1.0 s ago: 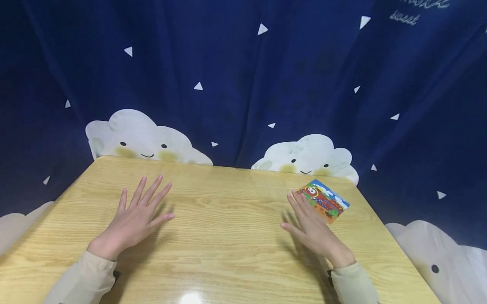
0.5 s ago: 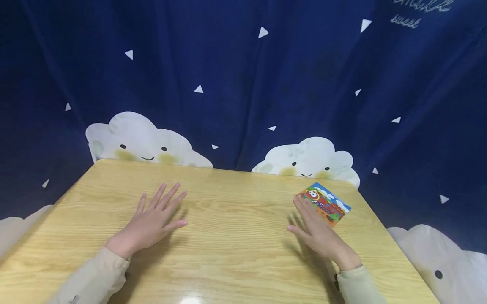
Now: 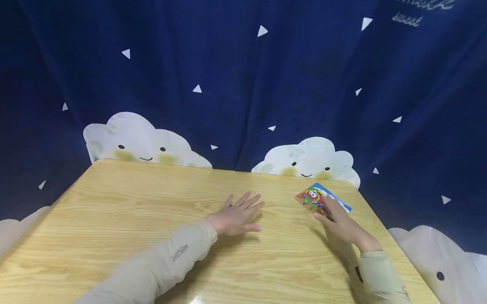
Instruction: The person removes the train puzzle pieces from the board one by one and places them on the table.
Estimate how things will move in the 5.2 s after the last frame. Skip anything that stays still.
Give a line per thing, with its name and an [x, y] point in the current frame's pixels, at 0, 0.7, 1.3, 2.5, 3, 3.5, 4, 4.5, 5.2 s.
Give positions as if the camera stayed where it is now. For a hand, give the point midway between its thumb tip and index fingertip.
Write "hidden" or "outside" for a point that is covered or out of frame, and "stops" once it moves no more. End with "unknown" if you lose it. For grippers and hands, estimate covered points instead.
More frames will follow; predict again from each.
train picture puzzle board: [323, 203] [323, 204] [322, 204] [302, 209] [288, 212] [273, 218] [258, 227] [246, 236] [234, 252]
corner piece with cloud and carriage roof: [343, 207] [341, 205] [341, 205] [316, 204] [302, 205] [287, 208] [271, 213] [259, 219] [249, 232]
edge piece with sky and yellow chimney top: [329, 195] [329, 196] [328, 196] [305, 199] [290, 200] [275, 204] [258, 211] [245, 219] [234, 232]
corner piece with cloud and green hill: [317, 188] [318, 188] [317, 188] [292, 192] [276, 195] [260, 201] [242, 208] [228, 217] [216, 231]
edge piece with carriage windows: [334, 213] [333, 211] [333, 211] [313, 214] [301, 216] [286, 219] [271, 226] [259, 234] [251, 249]
center piece with red train body: [323, 205] [323, 204] [322, 204] [302, 208] [289, 211] [273, 216] [257, 224] [245, 233] [234, 249]
edge piece with train face: [312, 195] [312, 195] [312, 194] [290, 202] [276, 207] [259, 213] [242, 222] [229, 232] [217, 249]
left hand: [264, 214] [311, 217] [316, 217] [298, 229] [285, 236] [270, 246] [255, 259] [242, 277] [232, 301]
right hand: [321, 204] [337, 207] [340, 208] [320, 205] [307, 208] [291, 211] [276, 217] [265, 227] [256, 242]

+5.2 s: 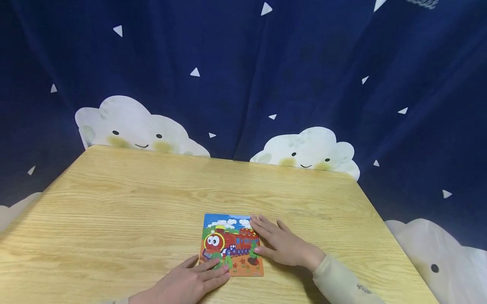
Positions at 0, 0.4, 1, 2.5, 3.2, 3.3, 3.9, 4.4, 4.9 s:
corner piece with cloud and carriage roof: [247, 225] [247, 224] [249, 226] [291, 223] [317, 226] stops
left hand: [228, 292] [228, 285] [243, 258] [243, 259] [243, 259] [244, 259] [244, 258] [232, 256] [231, 257]
right hand: [254, 234] [254, 234] [257, 227] [292, 220] [315, 223] [315, 223] [286, 217] [251, 220] [244, 219]

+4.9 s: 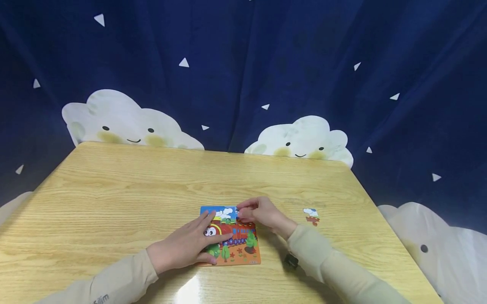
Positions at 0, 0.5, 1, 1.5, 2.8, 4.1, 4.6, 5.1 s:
edge piece with sky and yellow chimney top: [229, 215] [227, 210] [237, 211] [275, 211] [292, 214] stops
right hand: [240, 211] [231, 208] [241, 208] [278, 208] [296, 210] [224, 207] [213, 213] [218, 213]

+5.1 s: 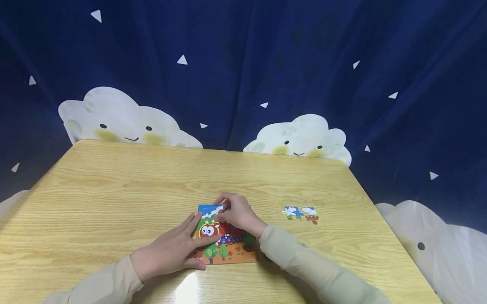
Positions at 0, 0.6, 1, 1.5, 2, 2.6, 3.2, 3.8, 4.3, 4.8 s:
corner piece with cloud and green hill: [212, 213] [251, 210] [272, 210] [277, 213] stops
right hand: [217, 211] [252, 208] [273, 208] [278, 211] [277, 211] [270, 210] [249, 229] stops

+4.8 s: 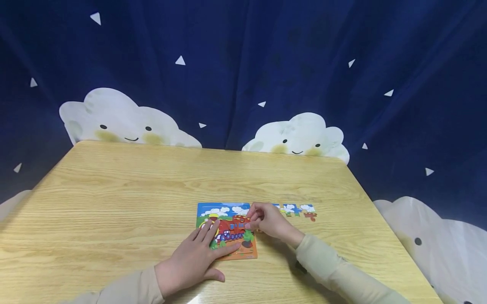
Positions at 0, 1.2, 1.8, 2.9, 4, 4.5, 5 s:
edge piece with carriage windows: [243, 226] [286, 227] [313, 227] hidden [313, 226] stops
center piece with red train body: [226, 229] [226, 229] [226, 229] [226, 229] [226, 227] [253, 225] [286, 226]
right hand: [249, 223] [292, 223] [321, 225] [289, 217] [229, 221] [256, 221] [288, 220]

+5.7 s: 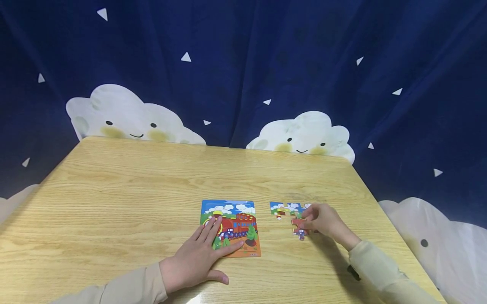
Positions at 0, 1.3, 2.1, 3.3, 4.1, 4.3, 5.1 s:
edge piece with train face: hidden hidden [213, 227] [255, 219] [280, 227] [279, 230] hidden
left hand: [238, 260] [238, 261] [219, 262] unknown
right hand: [304, 223] [225, 228] [225, 228] [260, 218] [288, 224] [287, 225] [261, 234]

